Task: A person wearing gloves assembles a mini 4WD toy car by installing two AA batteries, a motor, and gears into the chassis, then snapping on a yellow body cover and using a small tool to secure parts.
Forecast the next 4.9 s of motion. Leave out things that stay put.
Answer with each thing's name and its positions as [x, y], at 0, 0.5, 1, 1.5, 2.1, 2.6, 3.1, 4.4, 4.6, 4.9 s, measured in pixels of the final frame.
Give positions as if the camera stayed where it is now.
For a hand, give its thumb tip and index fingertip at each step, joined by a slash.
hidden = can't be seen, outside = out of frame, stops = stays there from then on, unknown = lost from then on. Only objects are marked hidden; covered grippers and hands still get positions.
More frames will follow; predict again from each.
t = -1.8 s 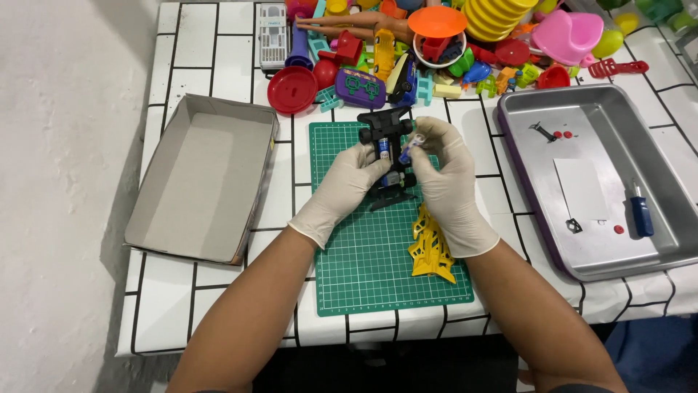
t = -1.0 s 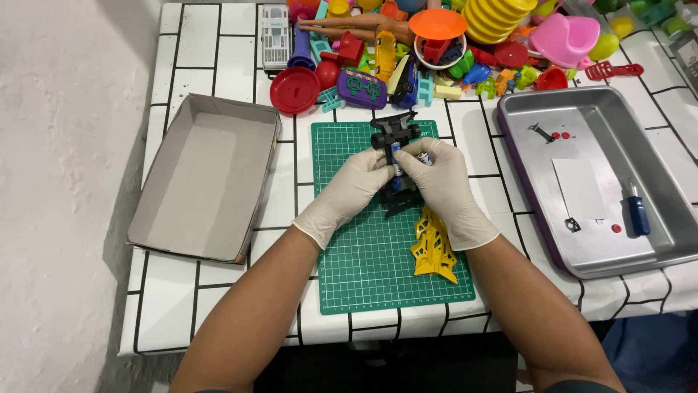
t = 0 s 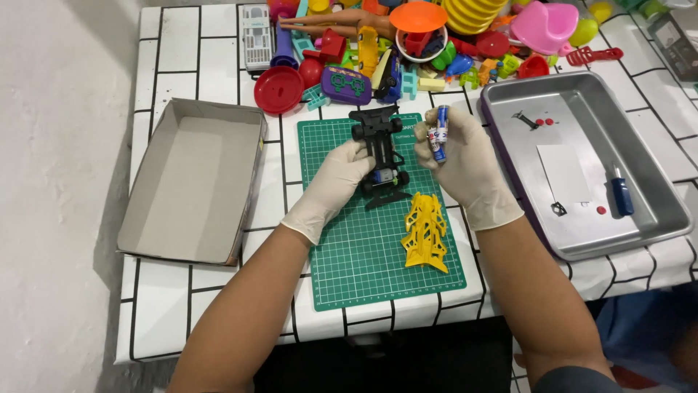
blue and white AA battery: [435, 145] [507, 156] [570, 166] [550, 177] stops
blue and white AA battery: [442, 124] [580, 155] [578, 163] [556, 174] stops
black plastic battery retainer bar: [525, 120] [525, 120] [525, 120] [525, 120] [527, 119] [498, 110] [394, 151] [375, 149] stops
left hand: [384, 165]/[390, 139] [371, 159]/[375, 140] [369, 155]/[376, 143] [368, 155]/[373, 145] [367, 155]/[368, 140] [368, 153]/[369, 138] [370, 155]/[373, 134] [373, 161]/[372, 130] [375, 160]/[374, 129] [374, 150]/[371, 127]
right hand: [445, 108]/[426, 114] [583, 168]/[561, 157] [566, 174]/[557, 161] [579, 143]/[572, 130] [546, 128]/[532, 128] [511, 118]/[510, 107] [400, 156]/[395, 143] [390, 154]/[385, 140] stops

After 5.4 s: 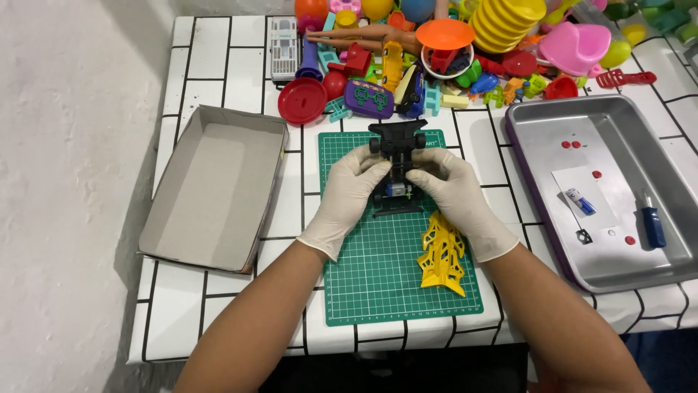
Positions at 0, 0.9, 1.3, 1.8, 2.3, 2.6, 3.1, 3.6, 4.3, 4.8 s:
black toy car chassis: [398, 167] [400, 166] [399, 169] [395, 168] [390, 168] [393, 170] [395, 171] [405, 178] [401, 179] [405, 183]
yellow car body cover: [442, 253] [442, 253] [442, 253] [442, 253] [437, 253] [435, 251] [432, 255] [435, 243] [422, 197] [427, 195]
left hand: [397, 162]/[392, 141] [398, 162]/[395, 142] [400, 169]/[395, 148] [398, 166]/[392, 147] [385, 165]/[391, 145] [388, 168]/[399, 148] [390, 167]/[400, 148] [401, 179]/[414, 161] [411, 184]/[418, 161] [419, 190]/[425, 158]
right hand: [401, 175]/[409, 157] [394, 178]/[401, 166] [395, 176]/[400, 164] [444, 163]/[443, 149] [437, 297]/[435, 269] [435, 289]/[436, 273] [437, 291]/[434, 282] [443, 283]/[441, 283] [426, 233]/[423, 233] [430, 226]/[429, 228]

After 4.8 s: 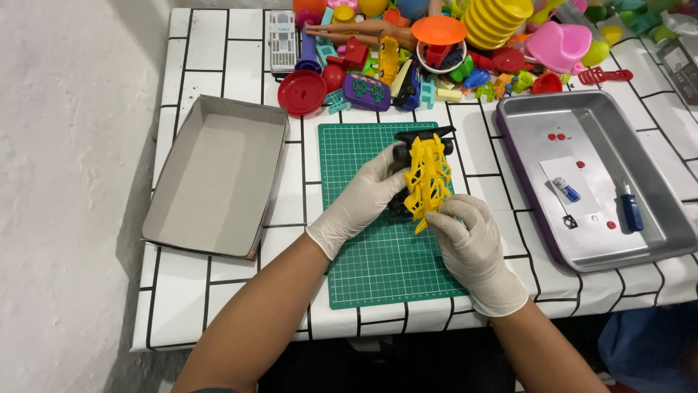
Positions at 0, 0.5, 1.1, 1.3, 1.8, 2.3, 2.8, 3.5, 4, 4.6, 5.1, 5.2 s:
black toy car chassis: [408, 168] [413, 169] [381, 166] [378, 166] [380, 165] [383, 161] [382, 172] [381, 171] [384, 174] [414, 165] [411, 177] [412, 177]
yellow car body cover: [428, 180] [430, 175] [389, 145] [387, 143] [386, 143] [384, 143] [380, 150] [378, 151] [381, 151] [412, 150] [408, 163] [409, 163]
left hand: [422, 174]/[426, 144] [424, 174]/[429, 141] [377, 137]/[391, 122] [374, 120]/[384, 117] [374, 125]/[384, 118] [398, 148]/[387, 131] [386, 141]/[383, 140] [387, 139]/[380, 144] [393, 141]/[388, 143] [400, 167]/[393, 110] [411, 184]/[415, 147] [410, 184]/[414, 148]
right hand: [432, 209]/[431, 210] [436, 207]/[435, 205] [396, 178]/[398, 160] [393, 173]/[398, 154] [391, 171]/[398, 154] [389, 171]/[393, 157] [384, 183]/[389, 150] [381, 179]/[388, 147] [383, 173]/[391, 149] [411, 163]/[430, 137] [406, 178]/[420, 151] [406, 178]/[419, 152]

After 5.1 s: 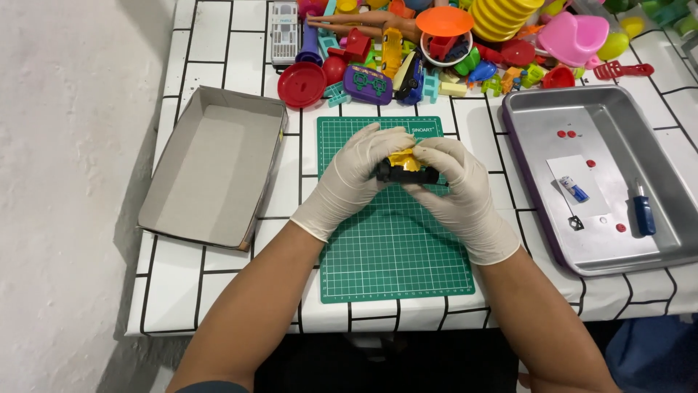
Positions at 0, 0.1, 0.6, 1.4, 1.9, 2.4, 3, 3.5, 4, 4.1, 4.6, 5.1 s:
black toy car chassis: [407, 172] [408, 173] [406, 174] [415, 165] [369, 152] [378, 153] [375, 159] stops
yellow car body cover: [405, 158] [405, 159] [409, 157] [421, 146] [369, 144] [378, 152] [377, 149] stops
left hand: [408, 180]/[412, 143] [408, 180]/[411, 144] [410, 186]/[410, 142] [364, 125]/[371, 117] [385, 137]/[381, 129] [401, 154]/[396, 146] [389, 139]/[390, 137] [389, 136]/[389, 135] [394, 140]/[389, 135] stops
right hand: [402, 174]/[415, 146] [402, 174]/[414, 147] [401, 175]/[417, 163] [423, 175]/[430, 170] [376, 196]/[389, 178] [387, 185]/[394, 168] [390, 177]/[390, 156] [387, 175]/[389, 154] stops

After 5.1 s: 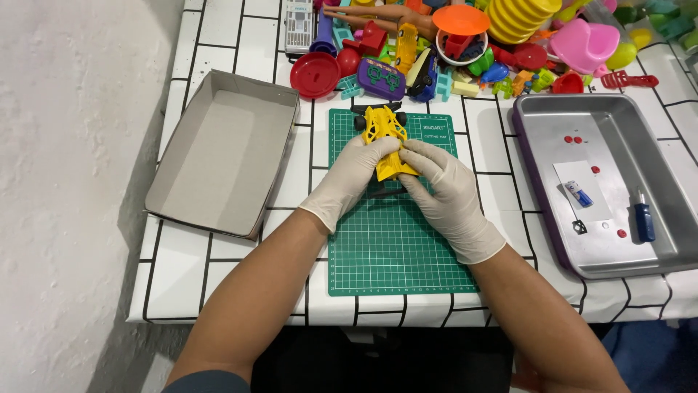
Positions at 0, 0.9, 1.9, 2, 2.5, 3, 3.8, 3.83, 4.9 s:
small black body lock clip: [578, 227] [578, 227] [578, 227] [578, 227] [582, 230] [585, 225] [394, 205] [392, 202] [395, 179]
left hand: [408, 140]/[399, 135] [414, 142]/[405, 134] [406, 135]/[398, 126] [407, 137]/[399, 129] [399, 142]/[398, 135] [398, 141]/[398, 133] [396, 131]/[386, 128] [396, 131]/[386, 128] [407, 136]/[397, 136]
right hand: [397, 170]/[400, 150] [396, 177]/[403, 153] [428, 170]/[429, 145] [469, 173]/[468, 154] [594, 242]/[579, 230] [593, 235]/[582, 232] [400, 213]/[396, 205] [401, 209]/[398, 203] [399, 183]/[401, 190]

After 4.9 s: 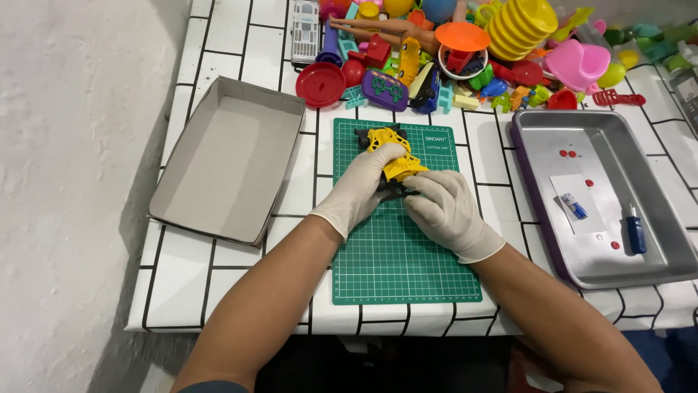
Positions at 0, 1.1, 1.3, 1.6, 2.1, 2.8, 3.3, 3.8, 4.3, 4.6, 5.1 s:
black toy car chassis: [389, 163] [397, 163] [399, 162] [399, 161] [402, 163] [397, 158] [390, 151] [395, 153] [396, 154] [400, 152] [422, 165]
yellow car body cover: [394, 154] [401, 155] [404, 154] [404, 154] [407, 156] [400, 150] [393, 145] [397, 145] [399, 147] [404, 151] [422, 169]
left hand: [415, 146]/[402, 145] [422, 146]/[410, 143] [422, 146]/[413, 142] [420, 148]/[413, 145] [424, 149]/[416, 148] [416, 147]/[409, 140] [413, 144]/[405, 135] [416, 143]/[408, 132] [416, 146]/[408, 136] [429, 160]/[417, 140] [446, 188]/[427, 146]
right hand: [404, 191]/[407, 198] [412, 182]/[407, 188] [417, 182]/[406, 187] [417, 179]/[406, 186] [424, 175]/[410, 185] [409, 192]/[402, 191] [401, 197]/[396, 196] [432, 183]/[431, 180] [426, 180]/[424, 182] [454, 183]/[461, 158] [430, 174]/[446, 127]

